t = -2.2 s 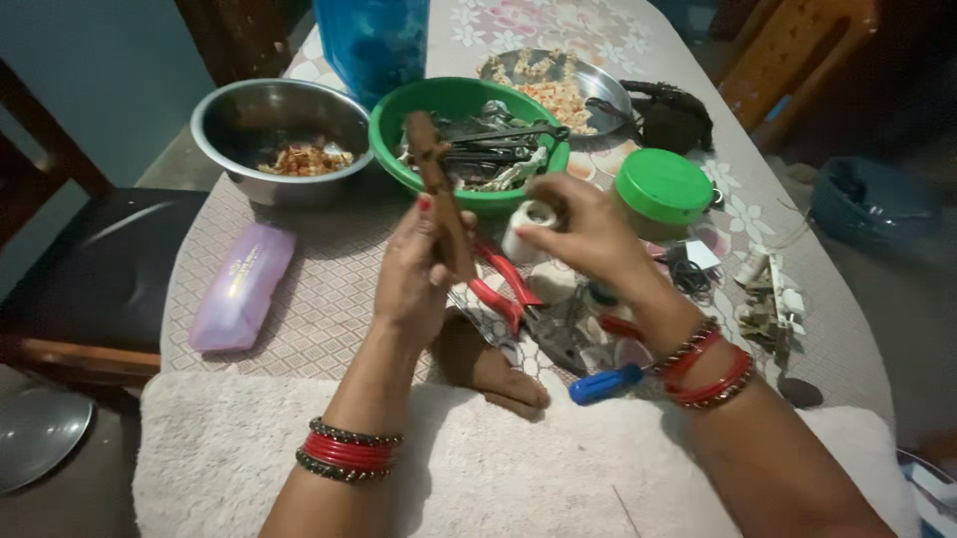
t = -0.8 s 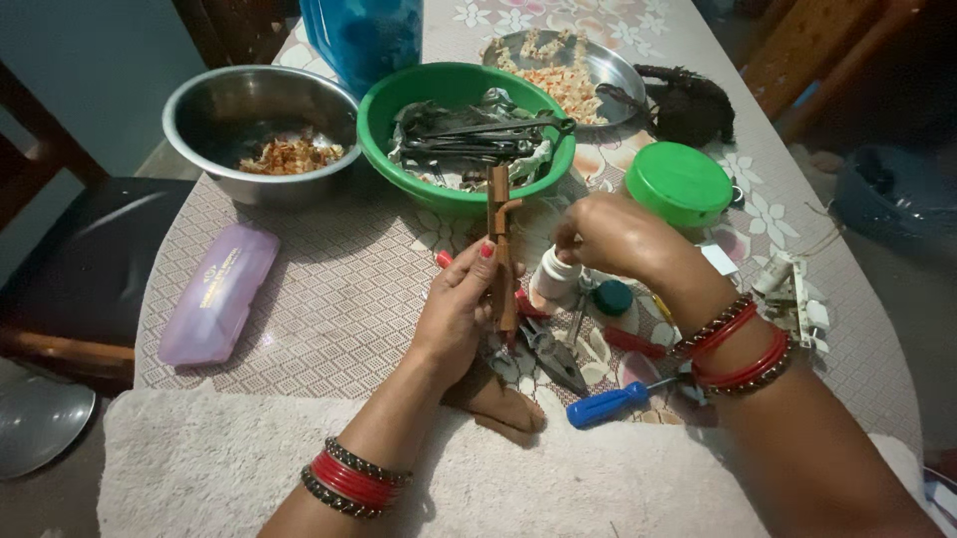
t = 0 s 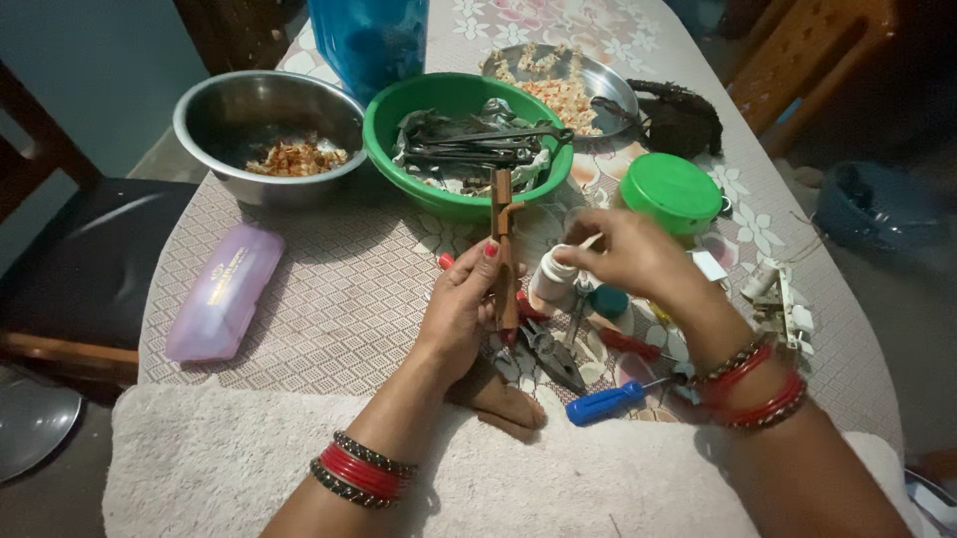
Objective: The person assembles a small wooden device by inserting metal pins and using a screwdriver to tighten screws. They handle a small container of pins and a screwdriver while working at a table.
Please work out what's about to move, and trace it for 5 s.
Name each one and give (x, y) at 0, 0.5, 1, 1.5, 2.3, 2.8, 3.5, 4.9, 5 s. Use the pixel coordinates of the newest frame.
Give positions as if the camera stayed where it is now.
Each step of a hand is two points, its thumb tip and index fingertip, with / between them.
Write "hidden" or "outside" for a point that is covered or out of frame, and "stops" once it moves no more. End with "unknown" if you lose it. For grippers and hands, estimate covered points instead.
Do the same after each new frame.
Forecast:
small white plastic bottle: (553, 276) (564, 266) (578, 257) (579, 255) (564, 271) (558, 274) (564, 267) stops
right hand: (563, 259)/(573, 246) (550, 286)/(559, 253) (559, 271)/(583, 247) (563, 269)/(590, 247) (555, 283)/(573, 267) (569, 288)/(577, 273) (609, 242)/(601, 239) (601, 255)/(601, 246) (600, 245)/(598, 236)

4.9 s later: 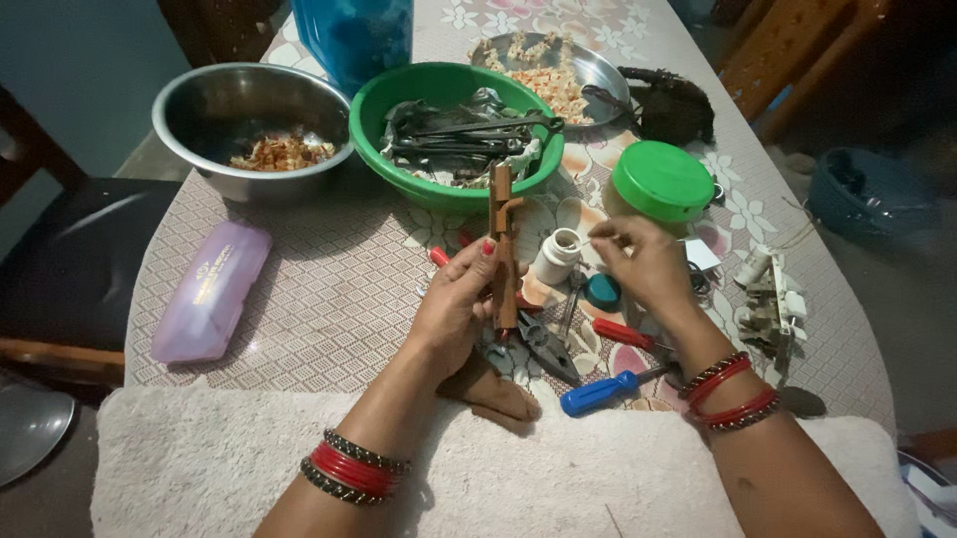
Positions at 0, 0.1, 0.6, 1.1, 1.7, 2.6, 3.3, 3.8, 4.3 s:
left hand: (487, 243)/(513, 250) (488, 243)/(515, 251) (489, 241)/(516, 250) (489, 240)/(515, 254) (490, 245)/(514, 250) (488, 243)/(514, 254) (494, 246)/(519, 253) (485, 242)/(517, 244) (504, 255)/(527, 263)
right hand: (594, 244)/(593, 235) (592, 233)/(590, 225) (578, 244)/(566, 238) (570, 245)/(563, 235) (572, 245)/(570, 241) (573, 246)/(564, 236) (586, 227)/(584, 216) (560, 251)/(554, 248) (553, 248)/(552, 245)

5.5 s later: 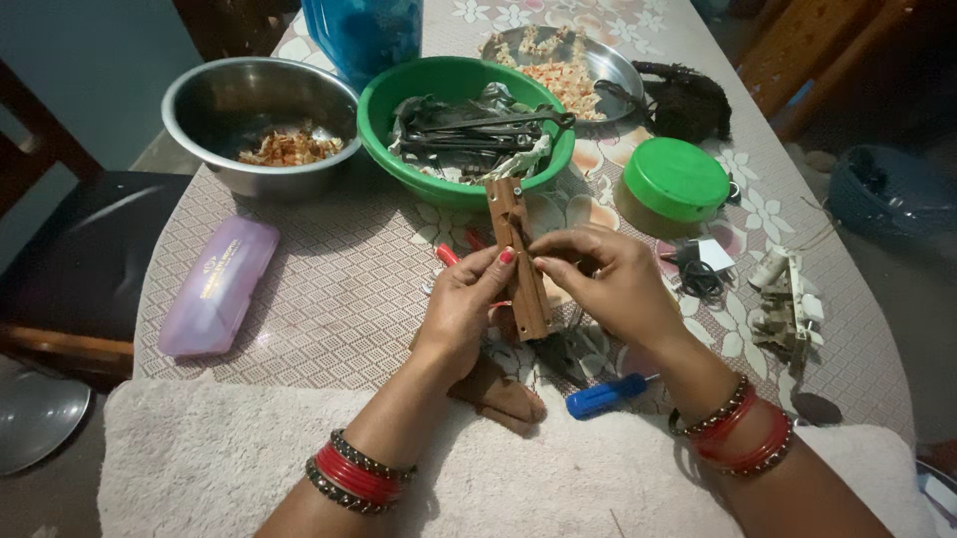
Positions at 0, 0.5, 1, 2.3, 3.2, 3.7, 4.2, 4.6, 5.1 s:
brown sliding door latch: (519, 259) (516, 257) (509, 254) (502, 252) stops
small white plastic bottle: (566, 256) (566, 256) (566, 256) (574, 248) (568, 261) (585, 249) (595, 243) (606, 233) (601, 235)
small metal screw: (532, 259) (531, 258) (524, 254) (517, 253) stops
left hand: (506, 253)/(529, 258) (504, 251)/(522, 255) (497, 253)/(517, 250) (490, 248)/(512, 249) (488, 247)/(510, 247) stops
right hand: (541, 266)/(535, 249) (576, 236)/(575, 224) (592, 235)/(593, 222) (558, 273)/(574, 218) (571, 268)/(555, 252) (595, 266)/(578, 229) (595, 253)/(581, 227) (587, 248)/(610, 208) (607, 222)/(615, 208)

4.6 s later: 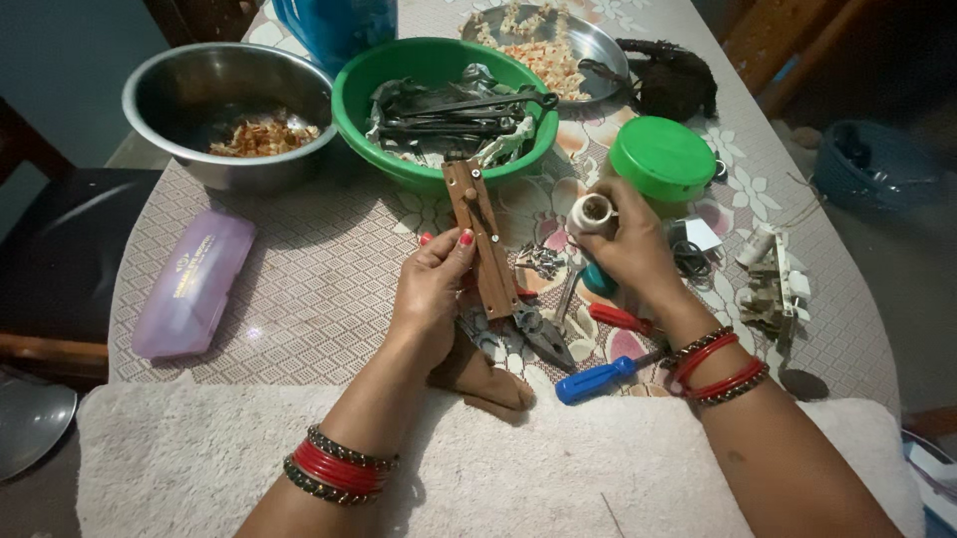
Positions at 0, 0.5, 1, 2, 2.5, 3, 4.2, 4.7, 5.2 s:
brown sliding door latch: (481, 239) (483, 240) (483, 239) (483, 240) (482, 241) (492, 246) (467, 221) stops
small metal screw: (495, 239) (496, 240) (496, 238) (496, 239) (496, 240) (504, 244) (480, 218) (485, 219) (486, 225)
small metal screw: hidden hidden hidden hidden (547, 245) (544, 232) (519, 274) (517, 277) (526, 263)
left hand: (467, 235)/(486, 236) (468, 235)/(488, 235) (470, 236)/(487, 234) (468, 237)/(488, 236) (469, 238)/(487, 235) (479, 245)/(499, 244) (459, 228)/(475, 217) (462, 230)/(477, 216) (474, 232)/(469, 210)
right hand: (573, 232)/(595, 191) (592, 205)/(601, 190) (553, 270)/(550, 260) (550, 269)/(548, 256) (563, 240)/(557, 236) (566, 228)/(559, 218) (534, 273)/(532, 263) (525, 278)/(526, 263) (537, 265)/(532, 256)

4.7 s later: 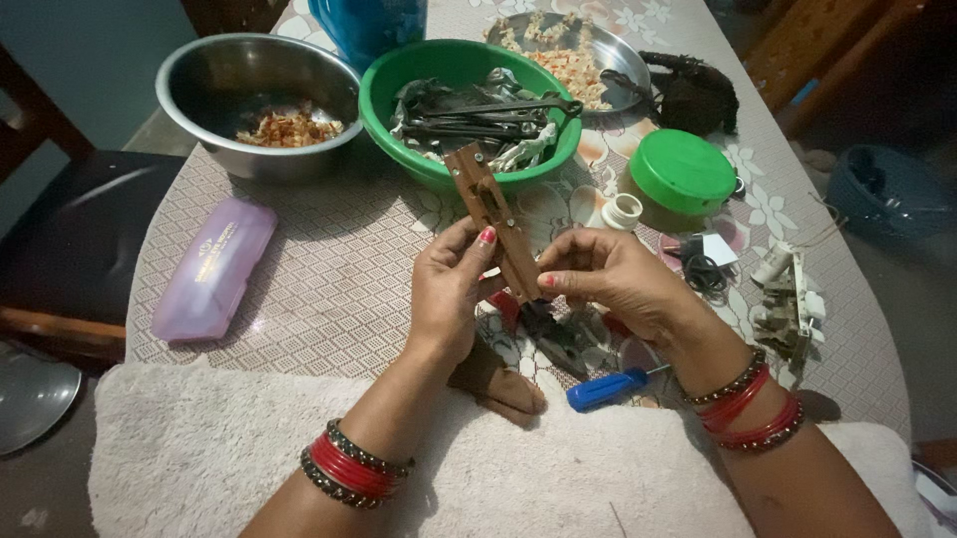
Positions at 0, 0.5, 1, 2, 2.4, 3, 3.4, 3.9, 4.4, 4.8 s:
brown sliding door latch: (495, 224) (492, 223) (499, 241) (490, 237) (482, 241) (466, 238) (466, 239) (478, 239) (489, 237) (491, 239)
small metal screw: (538, 281) (549, 267) (569, 269) (558, 264) hidden hidden hidden hidden hidden hidden
small metal screw: hidden hidden hidden hidden hidden hidden hidden (562, 246) (558, 261) (557, 265)
left hand: (488, 231)/(501, 218) (500, 234)/(495, 212) (530, 263)/(528, 211) (525, 255)/(525, 231) (515, 258)/(513, 240) (496, 249)/(492, 230) (496, 246)/(491, 230) (502, 246)/(499, 226) (516, 248)/(510, 221) (517, 253)/(510, 224)
right hand: (547, 283)/(548, 267) (560, 270)/(555, 261) (581, 272)/(574, 264) (570, 263)/(562, 258) (564, 259)/(559, 256) (561, 282)/(560, 271) (562, 273)/(562, 261) (580, 241)/(573, 237) (572, 257)/(563, 252) (573, 266)/(565, 259)

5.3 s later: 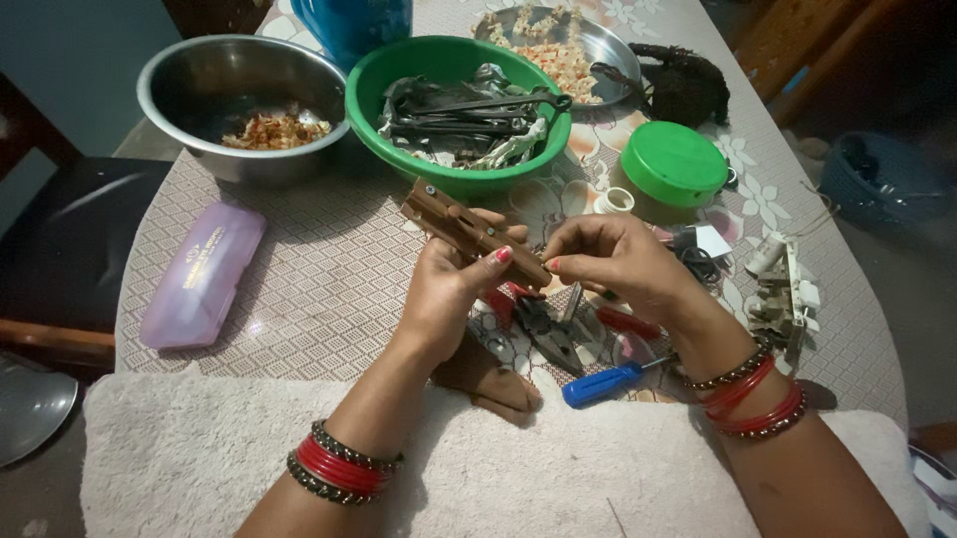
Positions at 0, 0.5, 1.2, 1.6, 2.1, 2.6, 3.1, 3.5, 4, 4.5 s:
left hand: (507, 249)/(501, 220) (501, 247)/(495, 220) (501, 246)/(493, 217) (500, 247)/(496, 218) (502, 246)/(498, 217) (504, 249)/(495, 219) (503, 249)/(497, 216) (499, 250)/(491, 218) (495, 242)/(477, 215) (437, 206)/(459, 222)
right hand: (557, 267)/(550, 262) (553, 268)/(541, 259) (550, 271)/(538, 263) (555, 270)/(543, 267) (561, 254)/(547, 248) (551, 267)/(548, 263) (551, 265)/(540, 253) (537, 264)/(538, 263) (536, 263)/(530, 256) (554, 257)/(552, 253)

